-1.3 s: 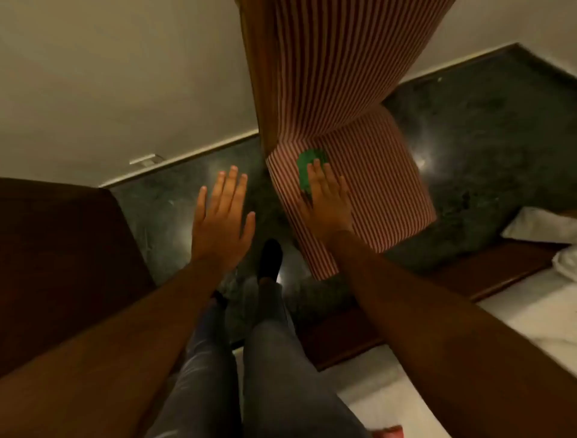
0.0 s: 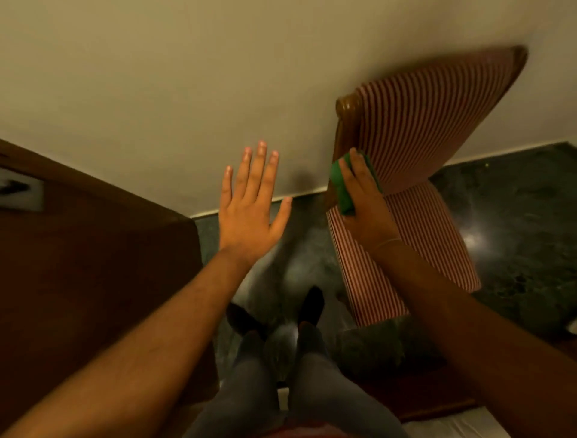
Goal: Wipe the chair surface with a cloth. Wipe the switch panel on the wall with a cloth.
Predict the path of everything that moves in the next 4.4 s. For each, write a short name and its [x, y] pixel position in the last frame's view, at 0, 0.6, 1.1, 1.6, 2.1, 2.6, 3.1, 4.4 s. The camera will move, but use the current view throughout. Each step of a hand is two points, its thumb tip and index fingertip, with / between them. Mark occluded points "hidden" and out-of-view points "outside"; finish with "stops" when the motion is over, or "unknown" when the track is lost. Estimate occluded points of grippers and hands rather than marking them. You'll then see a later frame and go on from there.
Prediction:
green cloth: [352, 182] outside outside outside outside outside outside outside
left hand: [283, 191]/[263, 146] outside unknown
right hand: [345, 205]/[345, 159] outside outside outside outside outside outside outside

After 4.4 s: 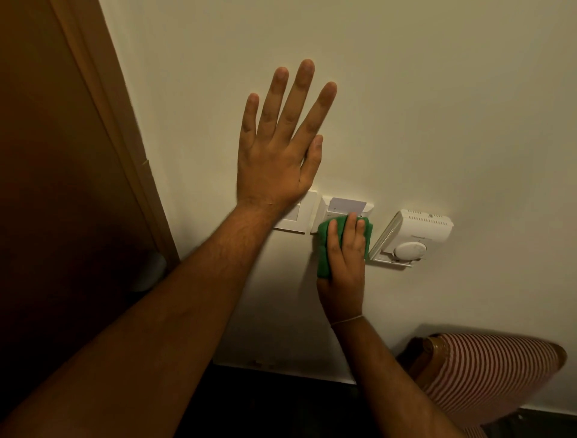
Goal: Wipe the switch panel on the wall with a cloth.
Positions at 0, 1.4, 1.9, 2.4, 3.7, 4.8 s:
green cloth: [342, 243] [326, 233] [323, 231] [336, 236] [353, 243] [365, 292]
right hand: [328, 251]/[341, 221] [313, 246]/[333, 212] [309, 242]/[315, 209] [323, 244]/[334, 214] [341, 251]/[360, 224] [353, 297]/[358, 270]

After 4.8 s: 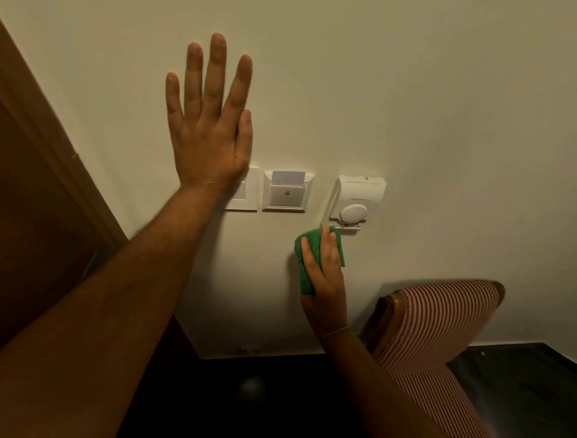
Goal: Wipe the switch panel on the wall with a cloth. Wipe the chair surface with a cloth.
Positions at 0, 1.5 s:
green cloth: [317, 256] [416, 400]
left hand: [243, 105]/[233, 50] [393, 400]/[380, 373]
right hand: [308, 263]/[308, 237] [409, 418]/[405, 383]

